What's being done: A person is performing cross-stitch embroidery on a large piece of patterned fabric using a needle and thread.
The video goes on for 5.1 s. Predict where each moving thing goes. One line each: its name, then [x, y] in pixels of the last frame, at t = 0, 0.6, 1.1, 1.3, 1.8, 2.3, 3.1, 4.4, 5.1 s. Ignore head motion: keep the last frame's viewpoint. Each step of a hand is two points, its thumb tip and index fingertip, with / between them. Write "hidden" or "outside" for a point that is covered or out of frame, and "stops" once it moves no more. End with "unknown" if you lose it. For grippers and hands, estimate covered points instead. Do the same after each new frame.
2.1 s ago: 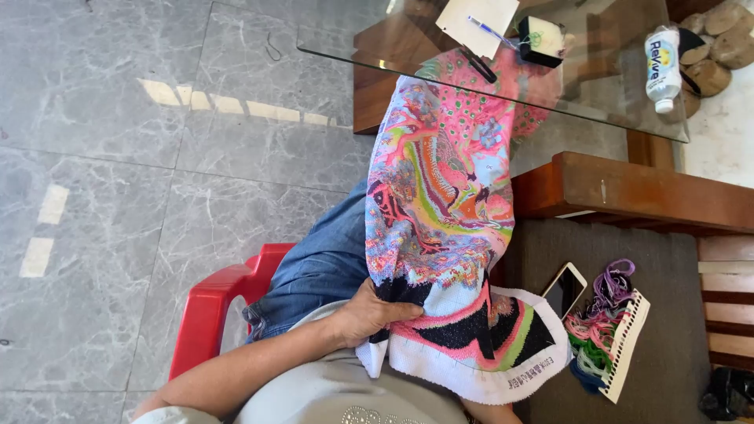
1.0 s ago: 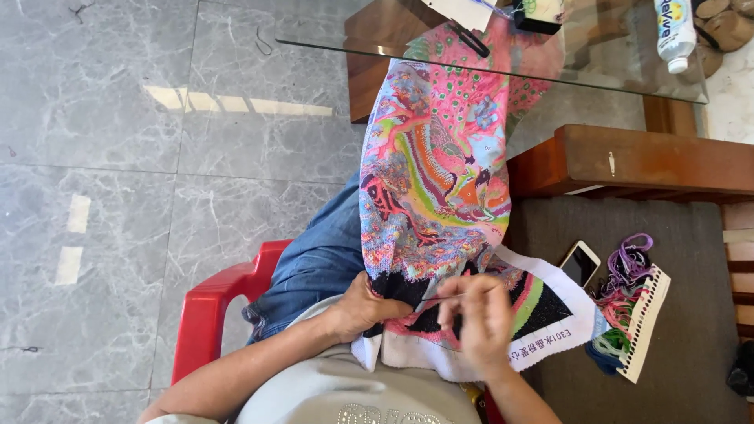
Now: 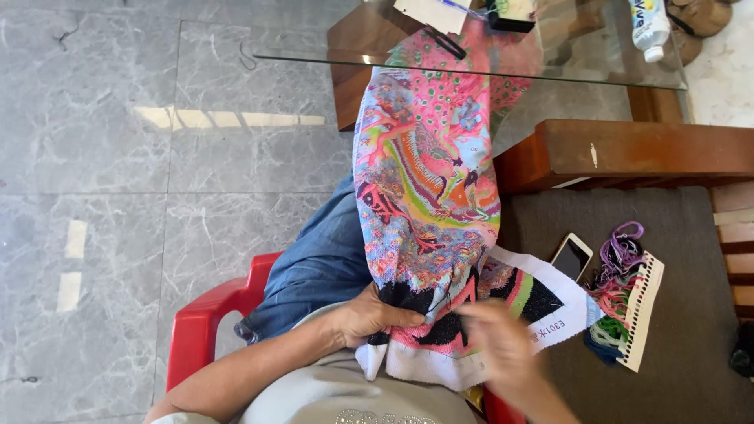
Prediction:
needle with black thread: [451, 309] [433, 312] [435, 313] [433, 314] [432, 312] [432, 312] [431, 309] [422, 310] [703, 198]
left hand: [421, 323]/[427, 300] [422, 324]/[428, 298] [422, 324]/[429, 293] [423, 323]/[428, 295] [423, 324]/[428, 294] [423, 321]/[427, 293] [420, 313]/[419, 297] [425, 331]/[426, 302] [424, 330]/[432, 285]
right hand: [479, 330]/[469, 314] [445, 327]/[435, 314] [450, 325]/[442, 310] [436, 325]/[436, 311] [439, 320]/[436, 309] [439, 317]/[434, 312] [440, 316]/[435, 309] [426, 316]/[420, 310] outside/[713, 254]

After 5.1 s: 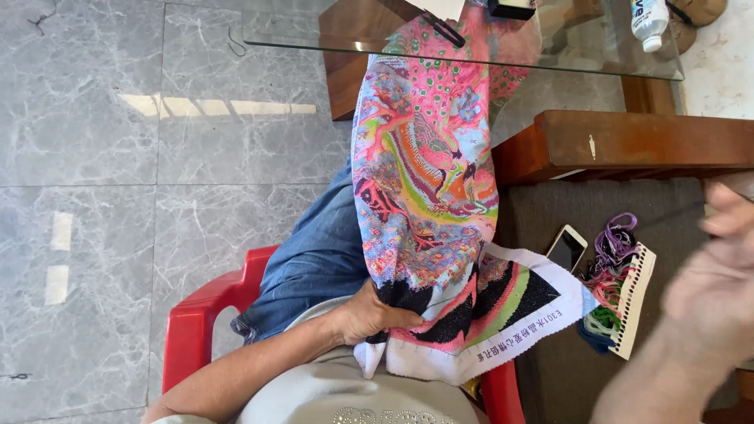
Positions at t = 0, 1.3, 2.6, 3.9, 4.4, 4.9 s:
needle with black thread: [707, 188] [429, 305] [434, 303] hidden [479, 323] [441, 304]
right hand: outside/[715, 246] [438, 311]/[434, 302] [439, 311]/[436, 304] unknown

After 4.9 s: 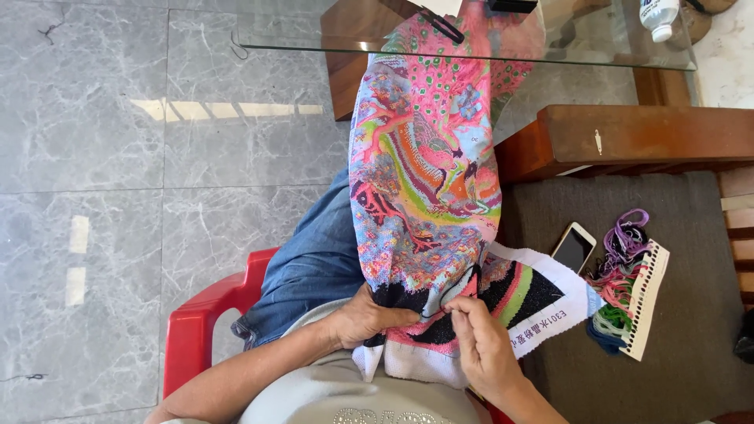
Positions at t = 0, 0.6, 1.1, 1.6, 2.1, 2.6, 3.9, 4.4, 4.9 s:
needle with black thread: [442, 306] [427, 312] [428, 312] [425, 308] [427, 306] [424, 305] [429, 313] stops
left hand: [420, 318]/[426, 287] [420, 318]/[425, 289] [421, 318]/[425, 290] [419, 301]/[397, 287] [421, 303]/[428, 311] [419, 304]/[424, 309] [423, 316]/[422, 292] stops
right hand: [457, 318]/[447, 310] [430, 320]/[430, 311] [432, 318]/[429, 315] [428, 317]/[426, 318] [431, 314]/[430, 319] [427, 313]/[427, 318] [433, 322]/[429, 324] stops

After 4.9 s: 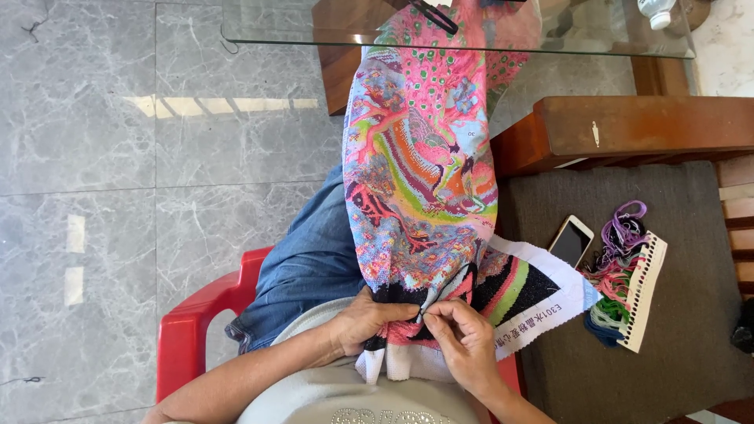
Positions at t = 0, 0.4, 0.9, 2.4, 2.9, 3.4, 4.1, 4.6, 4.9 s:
needle with black thread: [423, 311] [422, 310] [427, 313] [511, 282] [425, 311] stops
left hand: [418, 310]/[418, 293] [418, 311]/[414, 291] [422, 325]/[422, 293] [415, 323]/[419, 295] [417, 314]/[422, 293] [415, 316]/[422, 287] [421, 318]/[421, 291] [418, 316]/[422, 285] [416, 313]/[423, 288]
right hand: [428, 318]/[426, 322] [426, 316]/[425, 323] [431, 323]/[430, 318] [535, 272]/[532, 267] [437, 322]/[428, 311] stops

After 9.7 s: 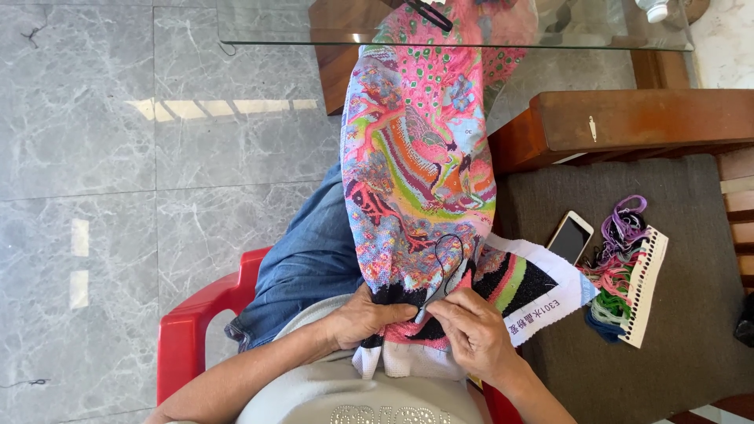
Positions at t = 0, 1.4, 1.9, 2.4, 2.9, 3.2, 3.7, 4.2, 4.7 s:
needle with black thread: [426, 305] [426, 305] [426, 303] [428, 302] [424, 304] [425, 303] [426, 311] [422, 348] [499, 367]
left hand: [415, 310]/[421, 284] [417, 309]/[419, 287] [414, 310]/[415, 284] [415, 308]/[423, 281] [414, 310]/[405, 289] [417, 307]/[420, 286] [419, 330]/[428, 297] [425, 340]/[432, 305] [420, 333]/[429, 296]
right hand: [436, 314]/[429, 303] [434, 314]/[430, 306] [435, 309]/[427, 300] [435, 307]/[428, 299] [432, 307]/[427, 299] [430, 311]/[428, 301] [434, 313]/[432, 307] [440, 358]/[431, 361] [490, 305]/[491, 318]

